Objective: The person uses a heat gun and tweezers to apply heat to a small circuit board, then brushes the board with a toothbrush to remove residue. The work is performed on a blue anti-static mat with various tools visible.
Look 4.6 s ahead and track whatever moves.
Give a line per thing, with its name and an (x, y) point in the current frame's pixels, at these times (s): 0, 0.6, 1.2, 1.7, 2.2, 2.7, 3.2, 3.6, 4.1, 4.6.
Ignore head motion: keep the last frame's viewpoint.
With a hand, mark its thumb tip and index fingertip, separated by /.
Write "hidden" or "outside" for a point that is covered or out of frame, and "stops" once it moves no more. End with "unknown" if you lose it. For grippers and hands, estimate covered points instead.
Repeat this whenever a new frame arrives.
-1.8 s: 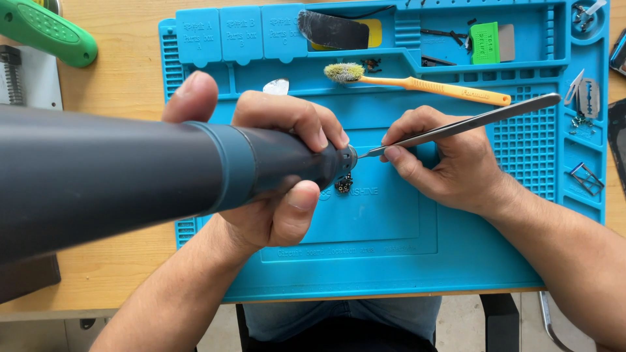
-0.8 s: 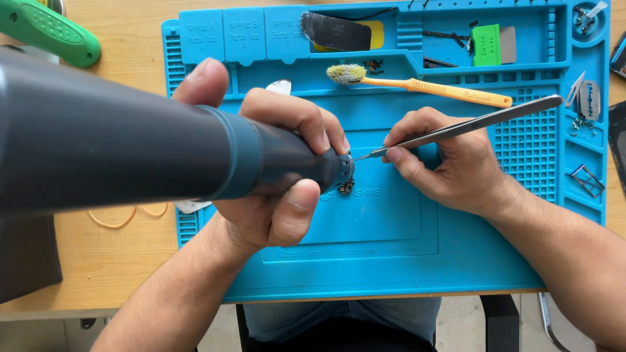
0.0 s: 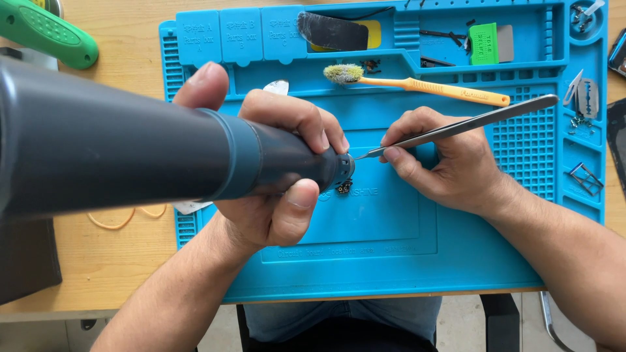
dark grey heat gun: (171, 153) (166, 131) (164, 147) (165, 149) (162, 166) (163, 165) (160, 137) (167, 148) (162, 183) (171, 186)
metal tweezers: (460, 126) (458, 127) (461, 127) (469, 128) (464, 129) (460, 131) (458, 129) (459, 129) (458, 131) (479, 125)
left hand: (313, 183)/(304, 129) (299, 169)/(208, 64) (300, 174)/(275, 101) (307, 178)/(294, 122) (293, 170)/(281, 116) (297, 170)/(284, 117) (299, 171)/(256, 90) (305, 176)/(287, 113) (297, 181)/(286, 123) (304, 183)/(294, 126)
right hand: (386, 154)/(386, 141) (387, 155)/(386, 141) (387, 154)/(387, 141) (394, 150)/(394, 140) (389, 154)/(389, 142) (385, 156)/(384, 146) (385, 157)/(384, 144) (384, 157)/(384, 144) (385, 158)/(385, 145) (407, 143)/(399, 136)

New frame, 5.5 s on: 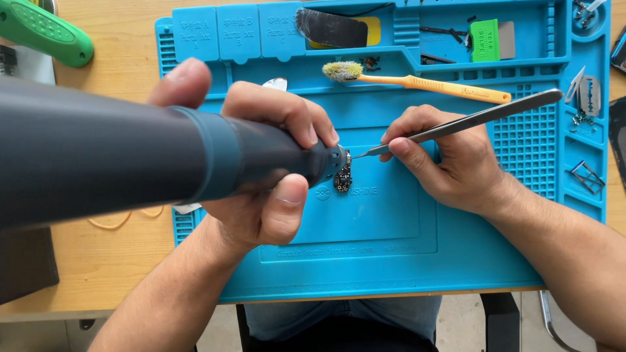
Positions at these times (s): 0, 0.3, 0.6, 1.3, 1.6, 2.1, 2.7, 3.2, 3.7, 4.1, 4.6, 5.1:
dark grey heat gun: (161, 156) (169, 167) (166, 152) (161, 186) (164, 191) (154, 186) (158, 180) (157, 179) (157, 176) (160, 175) (158, 184) (161, 174)
metal tweezers: (461, 124) (462, 123) (462, 123) (463, 122) (464, 123) (467, 124) (448, 95) (449, 94) (450, 96) (449, 97) stops
left hand: (302, 182)/(295, 128) (308, 186)/(304, 133) (303, 179)/(294, 126) (301, 185)/(287, 125) (304, 187)/(290, 126) (298, 183)/(292, 126) (302, 184)/(295, 129) (304, 183)/(299, 130) (307, 186)/(302, 133) (310, 186)/(306, 131) (307, 199)/(306, 140) (310, 186)/(286, 121)
right hand: (395, 149)/(387, 140) (393, 148)/(386, 139) (395, 148)/(387, 139) (397, 144)/(392, 141) (397, 145)/(393, 140) (400, 141)/(394, 136) (395, 119)/(388, 122) (397, 117)/(389, 123) (396, 120)/(388, 123) (395, 122)/(387, 125) (395, 123)/(388, 126) (394, 128)/(384, 128)

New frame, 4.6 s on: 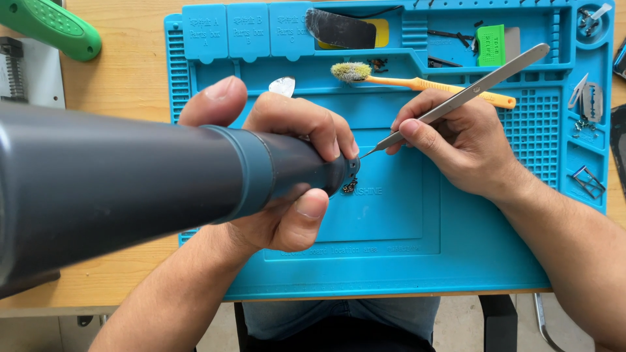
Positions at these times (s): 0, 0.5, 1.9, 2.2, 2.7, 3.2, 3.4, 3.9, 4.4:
dark grey heat gun: (176, 178) (179, 168) (169, 163) (167, 163) (162, 160) (179, 178) (176, 167) (183, 178) (183, 175)
metal tweezers: (457, 101) (454, 104) (463, 129) (462, 118) (456, 150) (467, 129) stops
left hand: (324, 196)/(320, 138) (326, 184)/(302, 119) (313, 185)/(309, 130) (314, 187)/(297, 124) (313, 197)/(302, 126) (329, 213)/(268, 101) (321, 207)/(255, 93) (330, 207)/(275, 101) (331, 210)/(282, 106)
right hand: (403, 124)/(394, 127) (401, 129)/(390, 129) (396, 147)/(389, 141) (403, 142)/(399, 149) (390, 168)/(386, 172) (404, 149)/(397, 156) (400, 151)/(394, 154) stops

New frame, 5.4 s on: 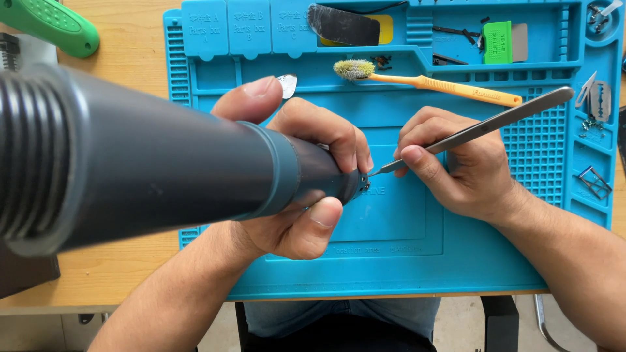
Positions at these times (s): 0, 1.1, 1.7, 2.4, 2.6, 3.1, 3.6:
dark grey heat gun: (181, 166) (188, 183) (175, 145) (172, 131) (177, 136) (176, 136) (177, 146)
metal tweezers: (474, 131) (469, 135) (470, 133) (468, 137) (468, 137) (467, 137) (488, 129)
left hand: (334, 208)/(271, 93) (339, 213)/(284, 103) (331, 198)/(293, 95) (314, 181)/(297, 107) (325, 186)/(328, 142) (326, 186)/(328, 142) (330, 192)/(332, 149)
right hand: (402, 153)/(398, 157) (402, 154)/(401, 162) (401, 153)/(398, 157) (399, 158)/(393, 158) (398, 158)/(392, 156) (398, 159)/(392, 159) (413, 145)/(405, 143)

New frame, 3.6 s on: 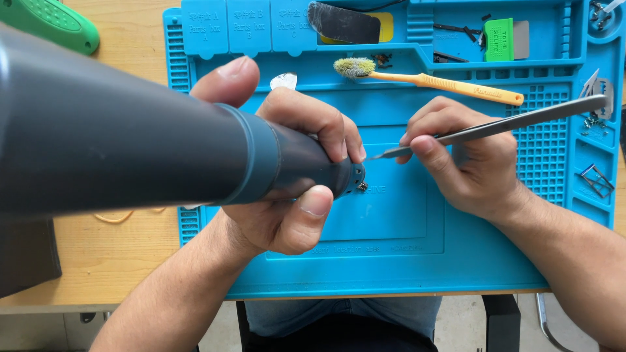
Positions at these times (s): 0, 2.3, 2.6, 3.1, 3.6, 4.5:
metal tweezers: (489, 128) (471, 161) (457, 176) (414, 171) (394, 172) (394, 172)
small circuit board: (362, 187) (362, 187) (362, 187) (355, 194) (338, 202) hidden
right hand: (413, 144)/(406, 142) (436, 130)/(405, 113) (425, 142)/(398, 137) (407, 138)/(380, 140) (408, 158)/(401, 132) unknown

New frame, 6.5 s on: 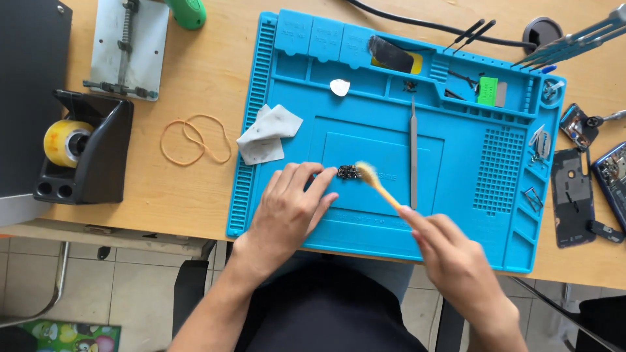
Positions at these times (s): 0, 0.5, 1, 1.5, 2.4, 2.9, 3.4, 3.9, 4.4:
small circuit board: (350, 173) (349, 172) (346, 173) (344, 174) (335, 156) (351, 166) stops
yellow toothbrush: (389, 198) (407, 182) (393, 185) (399, 201) (383, 192) (374, 198) (374, 193) (363, 184) (363, 171)
left hand: (335, 193)/(334, 169) (342, 182)/(337, 164) (343, 183)/(335, 166) (341, 182)/(334, 170) (320, 166)/(325, 152) (322, 172)/(339, 150) (323, 167)/(338, 138) (324, 164)/(336, 135) (325, 165)/(335, 155)
right hand: (416, 235)/(407, 203) (419, 227)/(409, 191) (411, 228)/(401, 192) (415, 249)/(405, 211) (396, 239)/(389, 199) (395, 240)/(380, 199) (401, 229)/(381, 194) (391, 214)/(371, 186) (394, 205)/(374, 177)

